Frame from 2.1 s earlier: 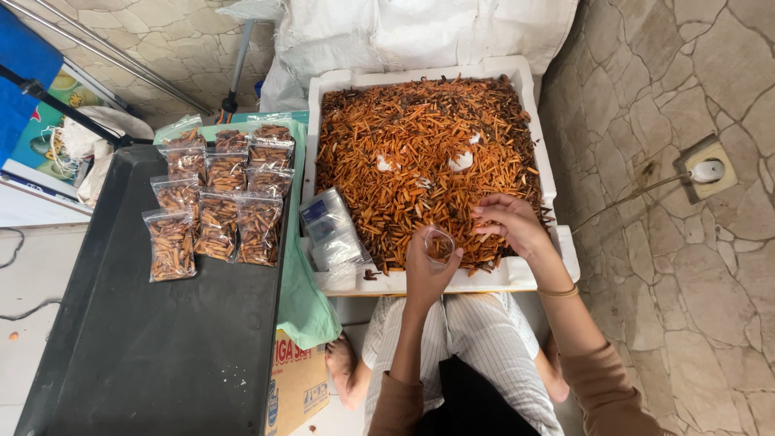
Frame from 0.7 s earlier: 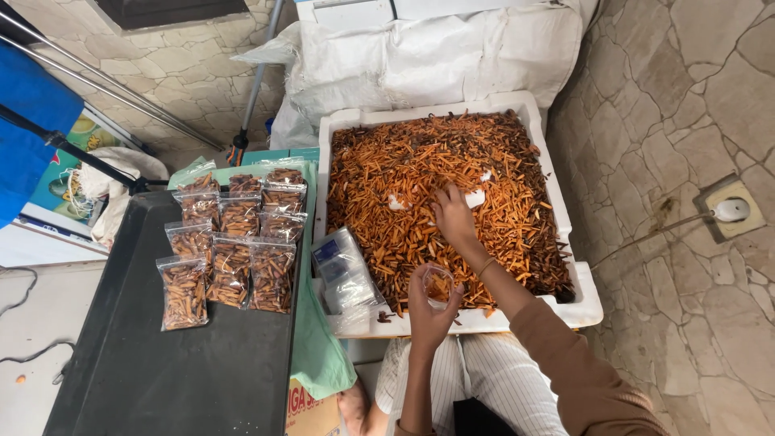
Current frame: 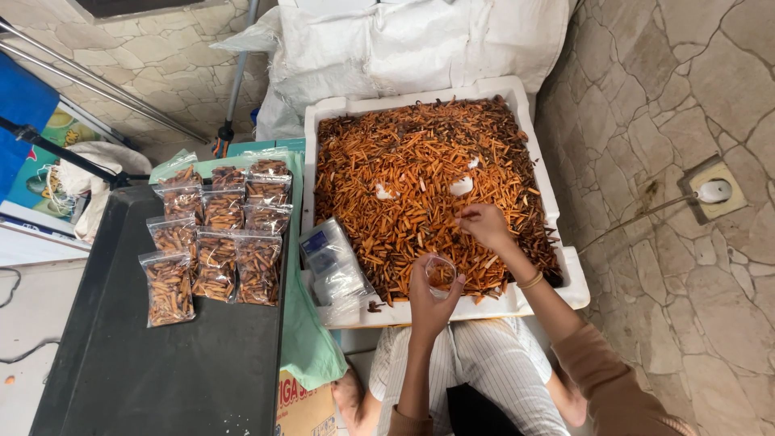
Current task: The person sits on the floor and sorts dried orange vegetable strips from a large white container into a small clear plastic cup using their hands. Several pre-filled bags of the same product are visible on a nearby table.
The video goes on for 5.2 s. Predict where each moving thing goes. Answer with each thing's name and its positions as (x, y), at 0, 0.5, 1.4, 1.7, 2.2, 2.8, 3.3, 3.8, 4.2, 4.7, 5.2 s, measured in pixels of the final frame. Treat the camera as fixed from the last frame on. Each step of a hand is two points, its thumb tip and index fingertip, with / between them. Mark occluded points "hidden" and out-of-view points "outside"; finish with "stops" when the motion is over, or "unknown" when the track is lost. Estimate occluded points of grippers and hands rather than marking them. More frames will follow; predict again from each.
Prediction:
right hand: (455, 220)/(458, 214) (477, 235)/(479, 235) (462, 232)/(476, 223) (470, 239)/(469, 234) (474, 231)/(475, 229) (470, 234)/(469, 230) (448, 269)/(442, 265) (457, 270)/(448, 268) (465, 258)/(456, 253) (462, 267)/(473, 240) (470, 250)/(470, 242)

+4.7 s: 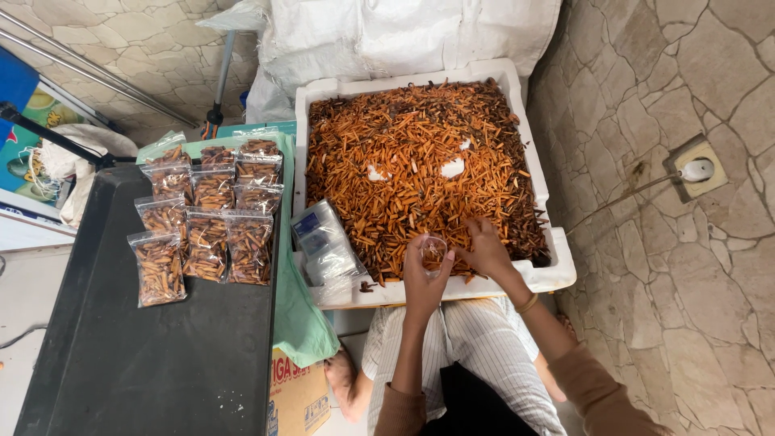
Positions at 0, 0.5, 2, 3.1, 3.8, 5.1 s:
left hand: (452, 252)/(433, 235) (463, 264)/(439, 243) (458, 264)/(435, 245) (455, 257)/(428, 239) stops
right hand: (454, 249)/(464, 223) (462, 232)/(462, 224) (439, 251)/(433, 243) (472, 236)/(471, 229) (464, 228)/(465, 223) (431, 256)/(425, 244)

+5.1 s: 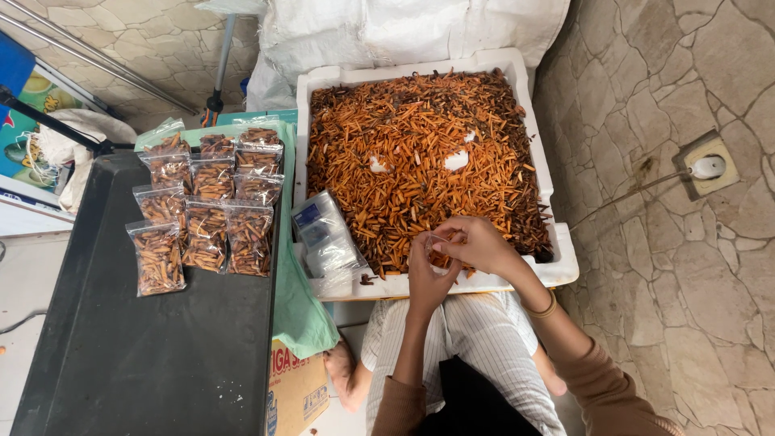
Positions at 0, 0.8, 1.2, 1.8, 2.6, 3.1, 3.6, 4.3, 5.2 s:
left hand: (459, 255)/(439, 238) (462, 254)/(435, 233) (460, 253)/(435, 234) (460, 253)/(434, 233) (461, 254)/(436, 236) (454, 252)/(422, 237) (458, 256)/(437, 238) stops
right hand: (438, 250)/(432, 239) (451, 243)/(463, 217) (459, 237)/(459, 232) (463, 219)/(465, 216) (444, 236)/(441, 229) (455, 222)/(452, 218) (463, 250)/(445, 223) (453, 227)/(455, 222) (440, 248)/(439, 240)

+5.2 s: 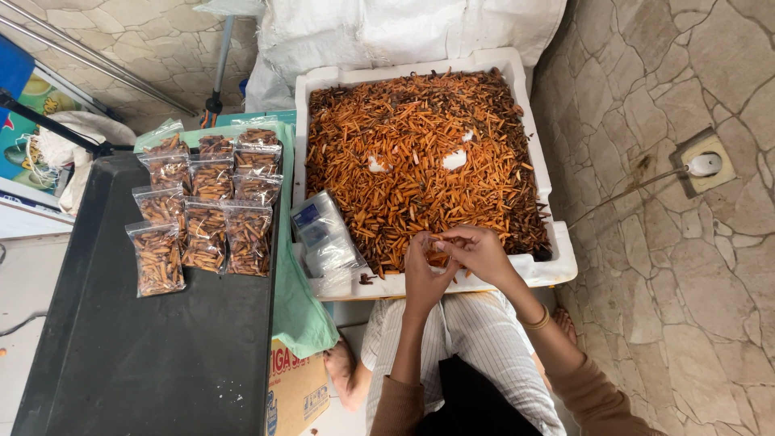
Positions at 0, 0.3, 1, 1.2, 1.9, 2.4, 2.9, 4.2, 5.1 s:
right hand: (440, 248)/(439, 241) (439, 249)/(436, 243) (469, 240)/(475, 214) (475, 236)/(477, 219) (469, 219)/(475, 216) (471, 227)/(469, 218) (467, 226)/(466, 217) (444, 250)/(444, 240) (478, 220)/(469, 214)

